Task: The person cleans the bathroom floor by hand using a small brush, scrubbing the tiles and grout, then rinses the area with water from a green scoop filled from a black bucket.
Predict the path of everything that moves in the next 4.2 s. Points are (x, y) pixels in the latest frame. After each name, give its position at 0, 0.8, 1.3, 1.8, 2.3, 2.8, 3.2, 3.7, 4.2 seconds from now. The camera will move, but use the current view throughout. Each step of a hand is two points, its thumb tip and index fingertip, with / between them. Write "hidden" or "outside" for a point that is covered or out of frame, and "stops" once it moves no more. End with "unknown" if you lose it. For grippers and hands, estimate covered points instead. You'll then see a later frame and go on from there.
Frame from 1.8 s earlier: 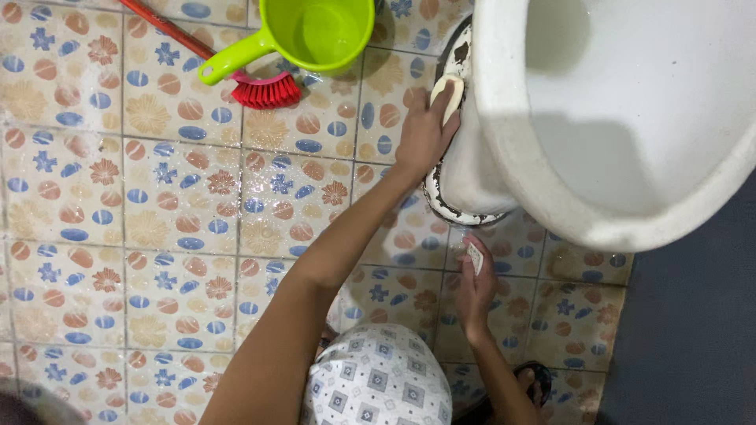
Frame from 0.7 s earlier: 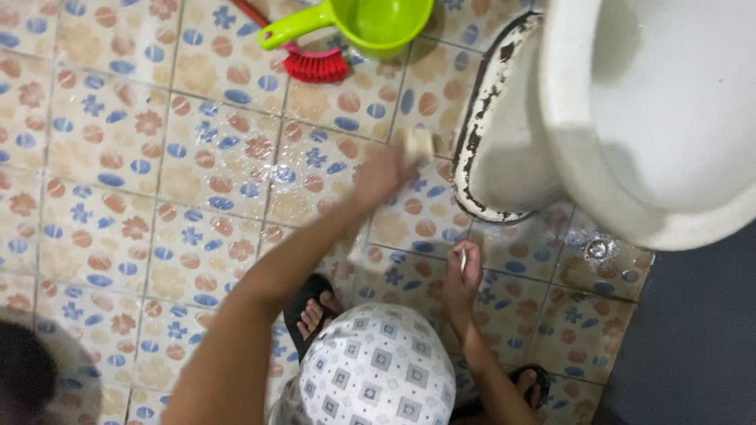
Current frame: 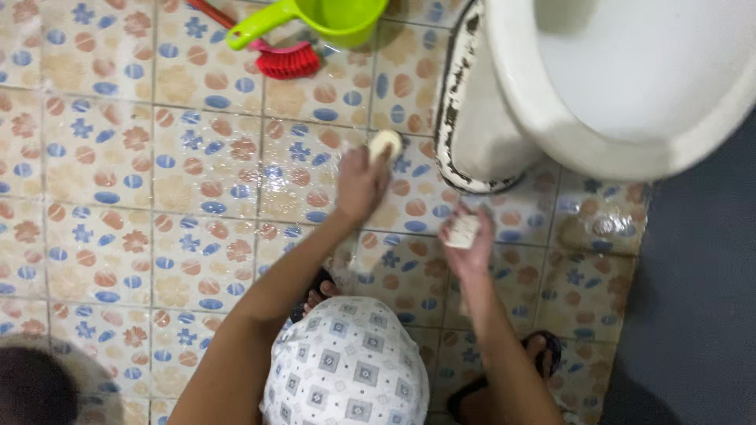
cream hand scrub brush: (383, 151) (380, 191) (381, 193) (404, 191) (396, 205) (391, 207) (372, 173) (412, 68) (433, 69)
white soap bar: (462, 231) (422, 204) (428, 213) hidden hidden hidden (406, 208) (436, 216) (451, 225)
left hand: (396, 178)/(392, 150) (372, 185)/(381, 176) (380, 191)/(380, 173) (413, 210)/(410, 174) (403, 225)/(401, 193) (400, 226)/(396, 195) (382, 198)/(373, 178) (406, 102)/(422, 70) (436, 95)/(435, 62)
right hand: (479, 209)/(458, 209) (421, 188)/(413, 179) (432, 182)/(424, 203) (430, 179)/(402, 173) (420, 183)/(394, 178) (420, 177)/(389, 175) (421, 186)/(402, 184) (448, 195)/(431, 192) (464, 201)/(447, 199)

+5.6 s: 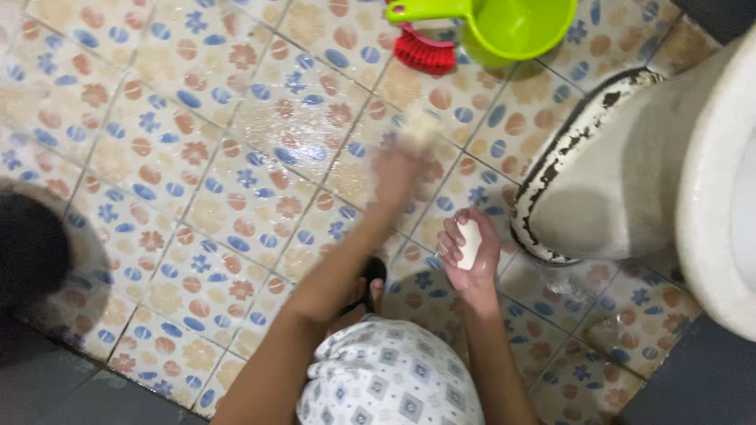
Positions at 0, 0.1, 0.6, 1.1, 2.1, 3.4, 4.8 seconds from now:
cream hand scrub brush: (418, 131) (463, 184) (391, 135) (257, 158) (422, 121) (679, 252) (541, 377)
white soap bar: (468, 243) (461, 233) (435, 220) (393, 206) hidden outside outside
left hand: (409, 163)/(405, 149) (443, 187)/(439, 171) (390, 152)/(358, 137) (270, 177)/(256, 177) (436, 161)/(433, 152) (649, 281)/(648, 268) (539, 372)/(547, 353)
right hand: (475, 212)/(465, 225) (469, 201)/(461, 213) (446, 196)/(436, 195) (400, 170)/(380, 182) (588, 306)/(583, 329) outside/(668, 423) outside

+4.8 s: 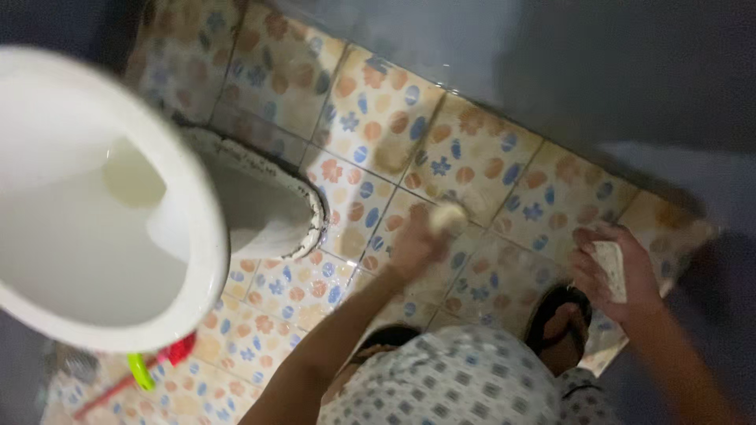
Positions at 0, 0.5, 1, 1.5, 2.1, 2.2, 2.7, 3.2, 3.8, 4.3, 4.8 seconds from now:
cream hand scrub brush: (443, 220) (470, 244) (402, 113) (461, 121) (450, 105) (440, 106) (653, 205) (585, 168) (614, 252) (542, 257) (533, 212)
white soap bar: (608, 269) (641, 299) (668, 310) (663, 325) (605, 299) (595, 299) (605, 313) (619, 344) (650, 379) (596, 325) hidden
left hand: (434, 228)/(420, 211) (457, 262)/(452, 245) (429, 124)/(404, 130) (460, 144)/(476, 126) (434, 133)/(463, 115) (420, 124)/(454, 114) (586, 205)/(613, 212) (539, 178)/(580, 177) (595, 261)/(605, 253) (519, 272)/(538, 267) (518, 230)/(549, 212)
right hand: (604, 230)/(594, 254) (641, 272)/(627, 277) (695, 291)/(680, 278) (689, 305)/(677, 297) (620, 278)/(607, 269) (610, 279)/(598, 269) (625, 300)/(616, 292) (640, 334)/(633, 324) (683, 378)/(661, 345) (601, 320)/(598, 310) (644, 230)/(684, 225)

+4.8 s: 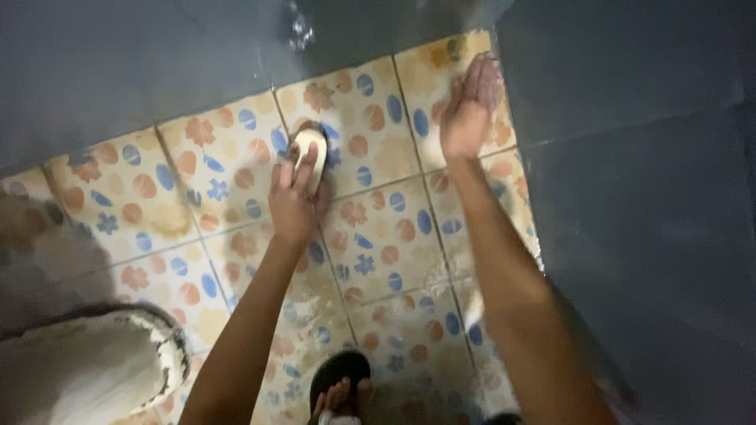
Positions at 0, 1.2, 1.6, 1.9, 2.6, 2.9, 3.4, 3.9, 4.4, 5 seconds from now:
cream hand scrub brush: (308, 157) (192, 164) (158, 154) (158, 147) (202, 134) (395, 240) (442, 306) (496, 198) (474, 98) (489, 150)
white soap bar: hidden hidden hidden (310, 108) (476, 89) (415, 111) (445, 119) (559, 153) (606, 290) (531, 362)
left hand: (320, 183)/(314, 146) (201, 192)/(176, 171) (181, 171)/(165, 161) (183, 172)/(171, 146) (237, 176)/(211, 142) (385, 267)/(397, 249) (421, 296)/(434, 283) (488, 217)/(505, 203) (474, 145)/(470, 124) (476, 194)/(494, 177)
right hand: (440, 83)/(460, 49) (253, 140)/(242, 118) (284, 133)/(268, 107) (316, 121)/(310, 95) (469, 106)/(475, 76) (425, 136)/(417, 109) (452, 135)/(445, 109) (537, 166)/(551, 122) (597, 296)/(594, 278) (532, 372)/(542, 342)

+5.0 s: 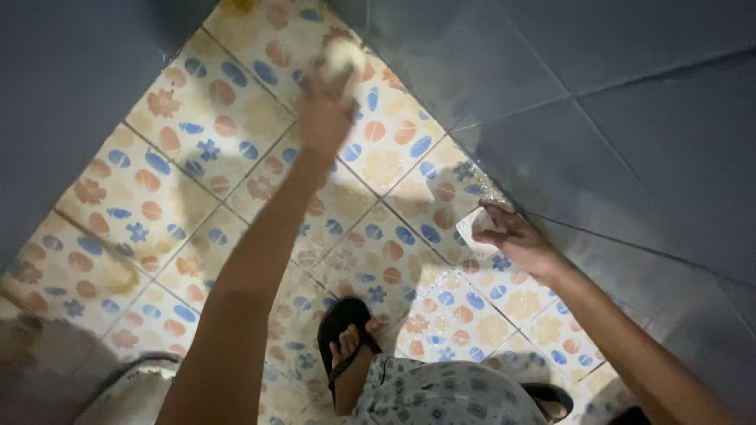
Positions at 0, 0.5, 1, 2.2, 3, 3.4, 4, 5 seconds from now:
cream hand scrub brush: (341, 60) (419, 117) (490, 191) (565, 281) (599, 317) (596, 309) (592, 312) (381, 86)
white soap bar: (477, 229) (509, 271) (475, 283) (555, 367) (580, 409) (580, 423) (578, 373) (494, 284)
left hand: (359, 109)/(362, 83) (410, 128)/(427, 107) (465, 192)/(476, 178) (552, 274)/(566, 268) (571, 315)/(603, 321) (560, 300)/(599, 317) (564, 315)/(590, 307) (386, 117)/(389, 83)
right hand: (476, 236)/(484, 207) (508, 272)/(514, 247) (479, 286)/(482, 260) (574, 357)/(551, 343) (588, 410)/(575, 381) (590, 421)/(574, 395) (592, 367)/(573, 349) (505, 270)/(479, 256)

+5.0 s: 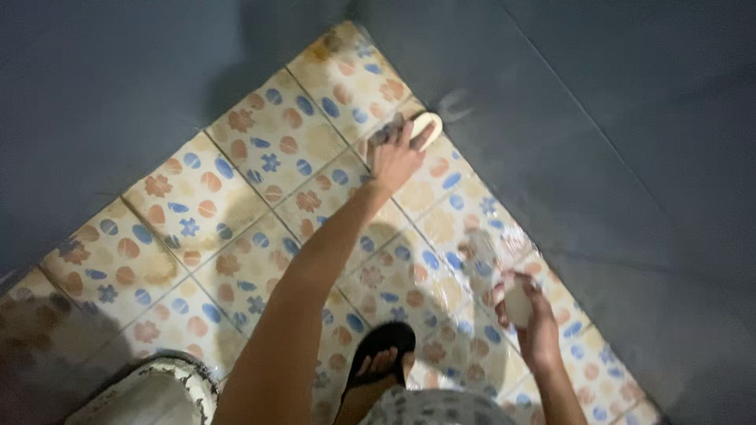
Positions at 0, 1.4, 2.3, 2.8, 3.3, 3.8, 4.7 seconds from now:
cream hand scrub brush: (422, 130) (362, 47) (404, 98) (347, 32) (299, 65) (358, 105) (334, 32)
white soap bar: (517, 302) (466, 251) (472, 248) (456, 240) (449, 234) (439, 233) (455, 236)
left hand: (422, 156)/(429, 128) (385, 58)/(358, 39) (425, 113)/(391, 85) (352, 54)/(340, 16) (309, 91)/(307, 59) (354, 122)/(354, 100) (340, 65)/(340, 27)
right hand: (528, 288)/(504, 276) (473, 234)/(453, 229) (480, 232)/(460, 229) (466, 221)/(447, 221) (459, 217)/(439, 214) (449, 212)/(430, 210) (461, 218)/(442, 216)

